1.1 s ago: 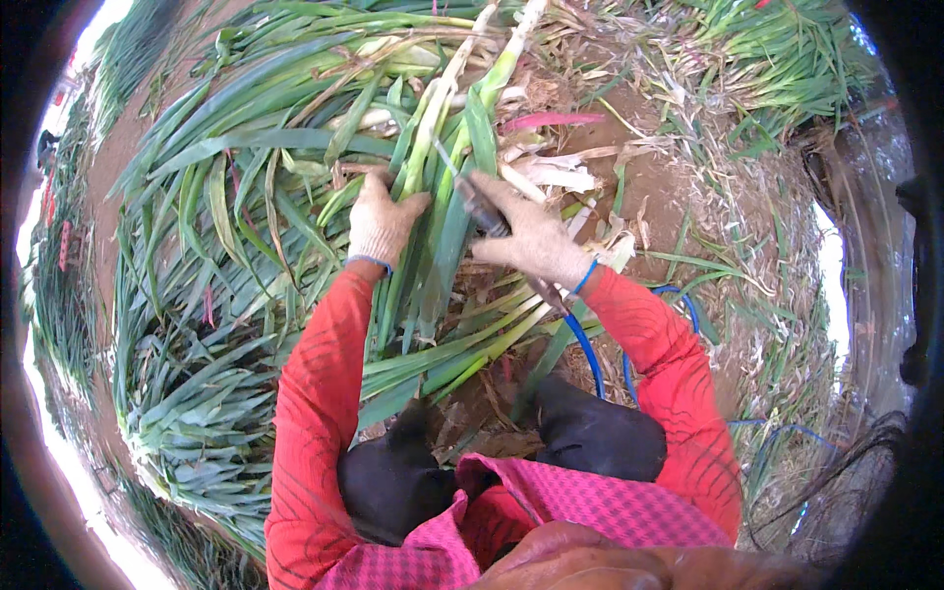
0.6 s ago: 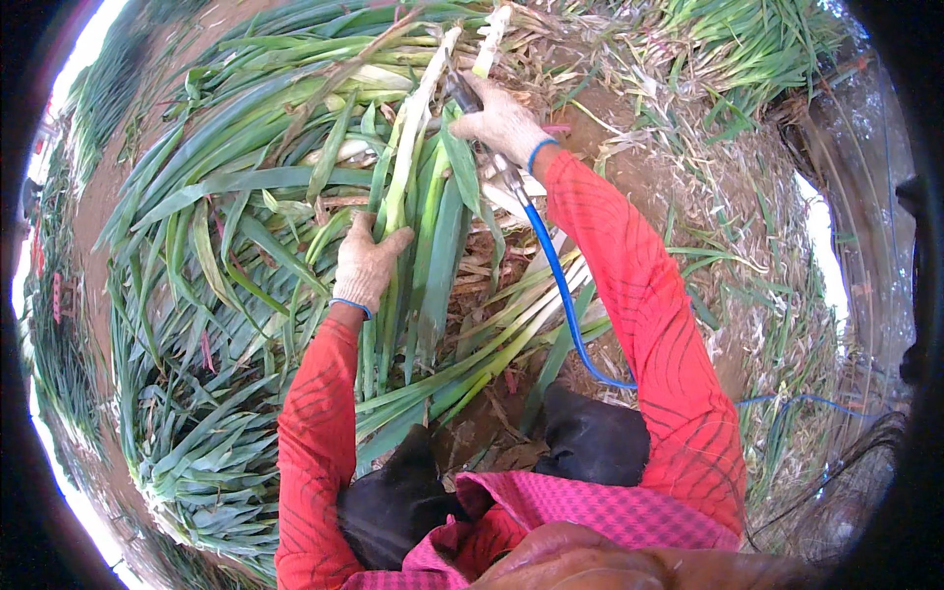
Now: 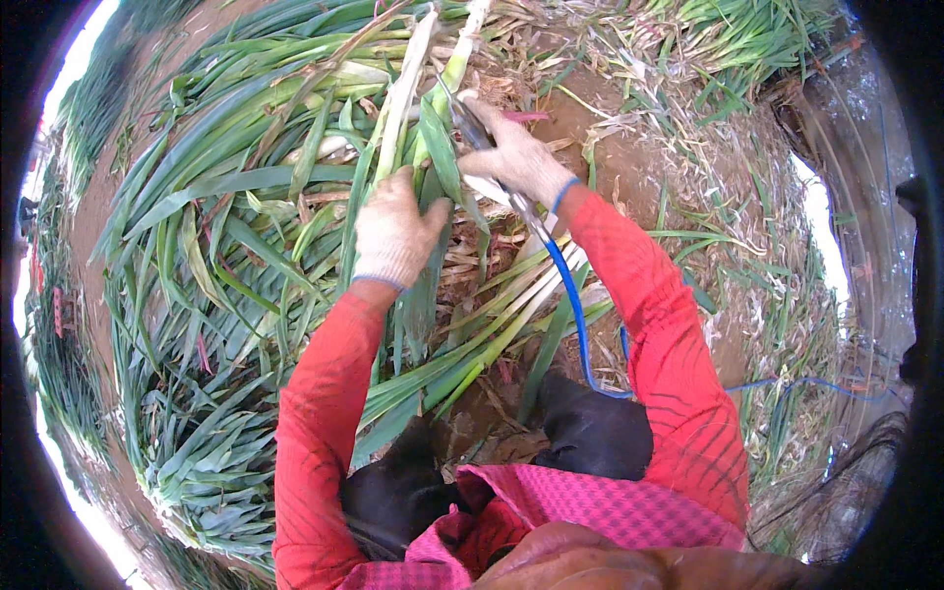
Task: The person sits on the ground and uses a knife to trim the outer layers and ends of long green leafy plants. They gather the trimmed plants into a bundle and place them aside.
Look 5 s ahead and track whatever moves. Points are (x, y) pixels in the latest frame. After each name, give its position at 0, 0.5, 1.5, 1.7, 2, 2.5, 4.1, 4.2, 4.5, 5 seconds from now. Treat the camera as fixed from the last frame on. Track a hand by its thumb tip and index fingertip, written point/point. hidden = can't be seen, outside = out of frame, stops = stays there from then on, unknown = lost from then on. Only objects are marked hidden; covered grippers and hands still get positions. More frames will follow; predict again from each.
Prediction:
knife-like air tool with blue hose: (475, 133) (494, 191) (483, 232) (492, 183) (498, 138) (490, 99) (494, 169) (479, 228) (516, 176) (522, 189)
small bunch of green onions: (409, 162) (400, 180) (397, 192) (400, 198) (405, 212) (393, 241) (392, 241) (387, 242) (396, 228) (503, 291)
left hand: (433, 204)/(403, 173) (419, 227)/(397, 193) (415, 243)/(401, 209) (417, 249)/(408, 215) (429, 263)/(404, 227) (406, 306)/(388, 269) (399, 307)/(390, 272) (398, 306)/(387, 273) (410, 264)/(360, 213) (472, 336)/(469, 271)
right hand: (464, 168)/(468, 107) (487, 238)/(491, 168) (482, 272)/(483, 204) (484, 224)/(493, 158) (486, 174)/(500, 119) (480, 130)/(497, 84) (486, 204)/(494, 143) (479, 268)/(470, 197) (505, 219)/(515, 150) (511, 238)/(518, 140)

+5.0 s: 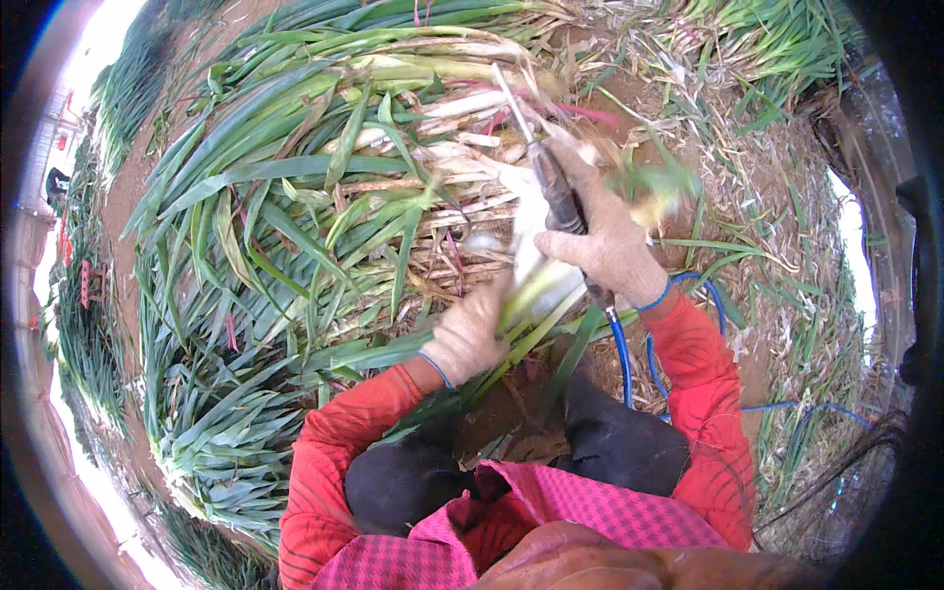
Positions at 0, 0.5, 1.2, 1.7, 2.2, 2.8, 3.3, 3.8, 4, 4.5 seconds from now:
knife-like air tool with blue hose: (558, 192) (553, 175) (563, 152) (529, 268) (532, 223) (490, 279) (537, 134) (605, 184) (596, 222) (541, 305)
small bunch of green onions: (534, 292) (505, 352) stops
large bundle of green onions: (288, 97) (336, 68) (321, 112) (330, 212) stops
pair of green onions: hidden hidden hidden (436, 259) (448, 248) (435, 237) (444, 238) (469, 265) (487, 334) (487, 334)
unpeeled green onion stalks: hidden hidden hidden hidden hidden hidden hidden (474, 238) (474, 238) (477, 257)
left hand: (500, 334)/(502, 270) (391, 39)/(363, 20) (386, 100)/(350, 85) (472, 267)/(451, 240) (471, 252)/(454, 227) (466, 245)/(459, 228) (465, 246)/(461, 231) (492, 283)/(480, 263) (499, 304)/(494, 266) (486, 273)/(473, 246)
right hand: (544, 240)/(556, 142) (546, 212)/(557, 143) (534, 191)/(566, 119) (523, 319)/(526, 223) (519, 266)/(530, 187) (492, 315)/(491, 232) (521, 173)/(544, 106) (570, 217)/(616, 129) (564, 266)/(606, 183) (532, 349)/(546, 272)

